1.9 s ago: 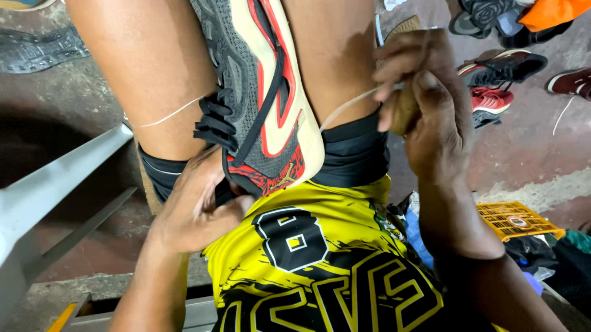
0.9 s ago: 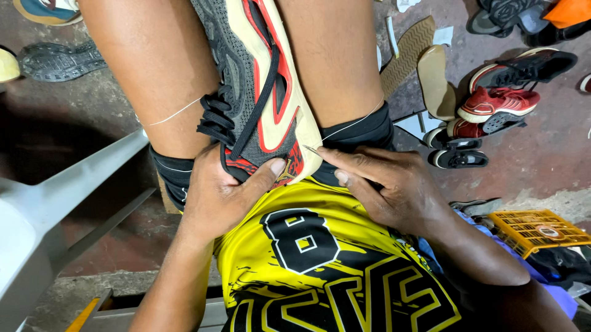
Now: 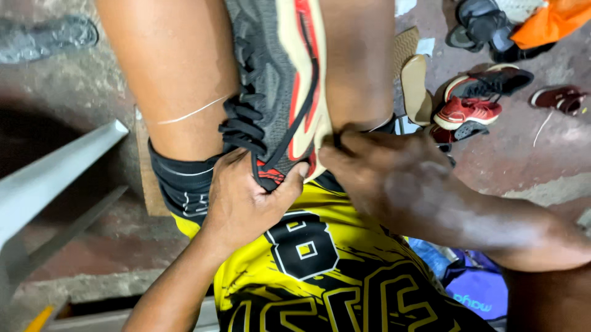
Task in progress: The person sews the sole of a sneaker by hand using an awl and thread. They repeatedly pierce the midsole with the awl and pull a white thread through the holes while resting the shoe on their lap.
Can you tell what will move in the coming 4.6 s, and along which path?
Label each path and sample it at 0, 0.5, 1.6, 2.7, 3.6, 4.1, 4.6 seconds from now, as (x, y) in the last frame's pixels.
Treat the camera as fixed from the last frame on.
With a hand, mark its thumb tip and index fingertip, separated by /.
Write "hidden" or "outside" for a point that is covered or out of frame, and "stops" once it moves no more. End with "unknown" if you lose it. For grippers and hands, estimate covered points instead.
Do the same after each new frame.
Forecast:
gray, red and cream sneaker: (277, 92) (293, 99) (283, 97) (278, 97) (281, 102) (279, 100) (278, 98)
wooden-handled awl: (339, 143) (343, 140) (340, 141) (335, 142) (342, 144) (337, 142) (355, 143)
white thread: (192, 113) (246, 166) (180, 107) (180, 101) (183, 104) (183, 106) (341, 141)
left hand: (298, 170)/(289, 157) (212, 191)/(209, 173) (261, 163)/(253, 169) (282, 167)/(277, 156) (295, 162)/(288, 153) (288, 163)/(284, 155) (242, 168)/(237, 160)
right hand: (357, 171)/(333, 145) (351, 150)/(363, 145) (345, 152)/(352, 143) (329, 154)/(356, 146) (336, 158)/(373, 146) (333, 158)/(365, 136) (360, 149)/(388, 136)

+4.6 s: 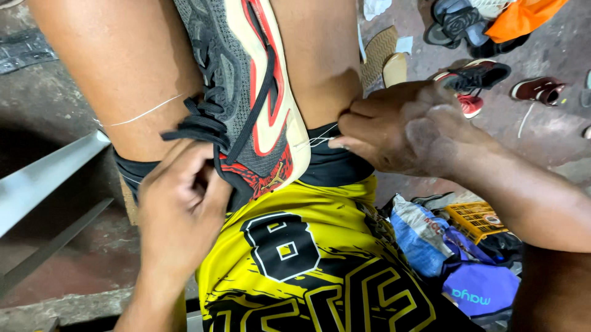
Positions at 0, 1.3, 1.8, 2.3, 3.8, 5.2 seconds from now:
gray, red and cream sneaker: (248, 100) (259, 79) (259, 85) (256, 76) (257, 98) (271, 105)
wooden-handled awl: (331, 138) hidden (468, 55) (361, 149) (325, 152) (353, 143)
white thread: (319, 138) (326, 165) (350, 86) (346, 102) (199, 182) (228, 180)
left hand: (217, 173)/(212, 165) (324, 182)/(321, 105) (335, 190)/(309, 99) (335, 177)/(295, 86) (156, 176)/(140, 197) (184, 199)/(187, 185)
right hand: (336, 144)/(362, 129) (324, 173)/(327, 164) outside/(493, 20) (381, 155)/(376, 126) (285, 176)/(301, 126) (318, 163)/(329, 123)

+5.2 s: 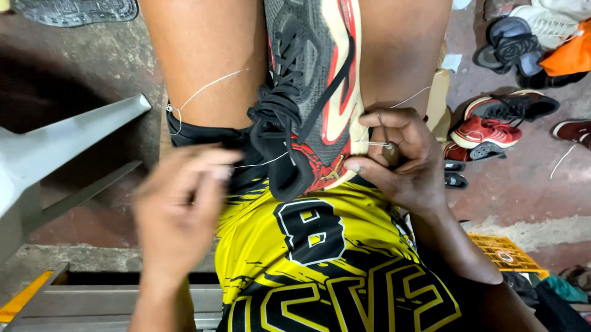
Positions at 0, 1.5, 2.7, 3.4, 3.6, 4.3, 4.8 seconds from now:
gray, red and cream sneaker: (312, 97) (302, 92) (307, 88) (314, 88) (304, 83) stops
wooden-handled awl: (388, 147) (403, 162) (390, 110) (477, 103) (396, 151) (354, 141) (348, 134)
white thread: (260, 163) (384, 124) (215, 107) (398, 113) (382, 121) stops
left hand: (217, 174)/(222, 161) (304, 150)/(293, 148) (314, 161)/(308, 147) (279, 187)/(301, 141) (312, 170)/(313, 144) (319, 157)/(318, 135) (329, 159)/(323, 144)
right hand: (348, 162)/(368, 123) (382, 195)/(384, 118) (355, 98)/(360, 120) (495, 78)/(463, 74) (397, 157)/(393, 129) (378, 167)/(363, 136) (389, 179)/(361, 135)

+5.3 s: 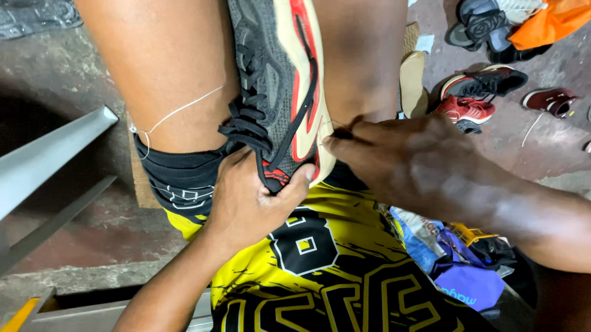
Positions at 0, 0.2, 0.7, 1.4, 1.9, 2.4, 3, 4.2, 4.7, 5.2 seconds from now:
gray, red and cream sneaker: (280, 94) (283, 104) (350, 94) (357, 87) (285, 108) (283, 103) (285, 115) (280, 110) (289, 91) (295, 82)
wooden-handled awl: (339, 140) (343, 139) (432, 108) (439, 107) (340, 141) (343, 142) (344, 151) (375, 126) (371, 127) (357, 138)
white thread: (180, 109) (256, 189) (292, 200) (190, 199) (174, 104) (179, 107) (178, 113) (348, 136) stops
left hand: (305, 173)/(295, 156) (223, 195)/(228, 197) (274, 211)/(255, 194) (293, 230)/(302, 222) (265, 165)/(255, 171) (282, 171)/(278, 164) (297, 173)/(284, 143) (277, 168)/(271, 158) (333, 182)/(329, 165) (334, 155)/(335, 148)
right hand: (368, 169)/(336, 139) (370, 153)/(360, 136) (405, 118)/(403, 113) (410, 111)/(413, 110) (356, 149)/(360, 144) (369, 152)/(364, 138) (363, 160)/(357, 145) (378, 133)/(405, 122) (367, 155)/(399, 139) (358, 201)/(376, 163)

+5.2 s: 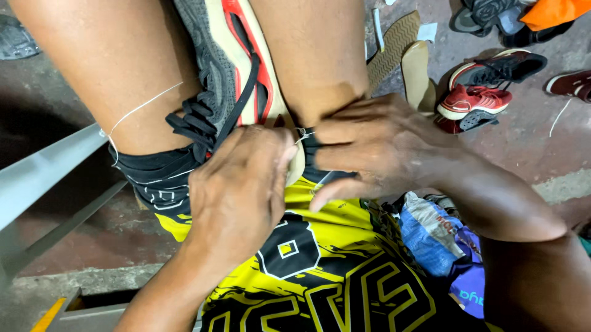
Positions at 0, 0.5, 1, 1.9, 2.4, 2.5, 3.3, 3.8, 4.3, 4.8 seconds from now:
gray, red and cream sneaker: (233, 81) (225, 87) (230, 89) (228, 76) (240, 106) (239, 106) (244, 108) (255, 111) (245, 105) (246, 102)
wooden-handled awl: (309, 133) hidden hidden hidden (330, 165) (320, 161) (321, 151) stops
white thread: (303, 136) (311, 157) (335, 108) (327, 113) (150, 108) (151, 110) (195, 131) (180, 184) (169, 141) (169, 149)
left hand: (284, 152)/(283, 145) (275, 170)/(290, 104) (313, 188)/(293, 88) (315, 175)/(283, 74) (220, 185)/(217, 165) (235, 180)/(221, 169) (220, 194)/(196, 195) (106, 213)/(98, 225) (249, 163)/(241, 160) (245, 168)/(234, 164)
right hand: (314, 197)/(332, 157) (329, 168)/(328, 161) (420, 47)/(425, 51) (334, 171)/(329, 136) (298, 194)/(304, 120) (282, 195)/(293, 119) (280, 186)/(290, 115) (281, 182)/(293, 111) (281, 176)/(281, 110) (287, 184)/(299, 100)

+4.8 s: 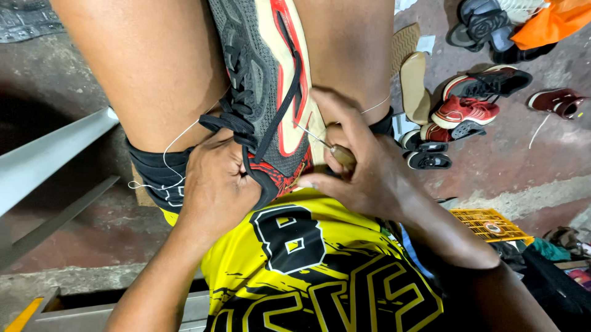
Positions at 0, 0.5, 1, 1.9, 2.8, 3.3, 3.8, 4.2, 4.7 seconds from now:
gray, red and cream sneaker: (266, 100) (271, 98) (268, 97) (270, 104) (269, 95) (267, 94) (267, 94) (267, 99) (280, 111)
wooden-handled awl: (339, 154) (354, 146) (378, 129) (353, 97) (325, 148) (322, 145) (316, 141) (323, 141) (333, 140)
white thread: (175, 143) (171, 140) (175, 139) (192, 158) (329, 131) (329, 131) (329, 131) (329, 131) (202, 189)
left hand: (259, 166)/(250, 162) (243, 156)/(230, 164) (283, 163)/(274, 148) (257, 186)/(261, 167) (286, 169)/(286, 159) (287, 168)/(281, 162) (293, 169)/(282, 163) (295, 168)/(280, 163) (138, 211)/(122, 207)
right hand: (302, 184)/(318, 102) (332, 160)/(340, 116) (365, 119)/(357, 134) (340, 87)/(333, 107) (353, 167)/(335, 141) (357, 170)/(332, 138) (367, 172)/(332, 141) (330, 157)/(315, 141) (344, 152)/(348, 142)

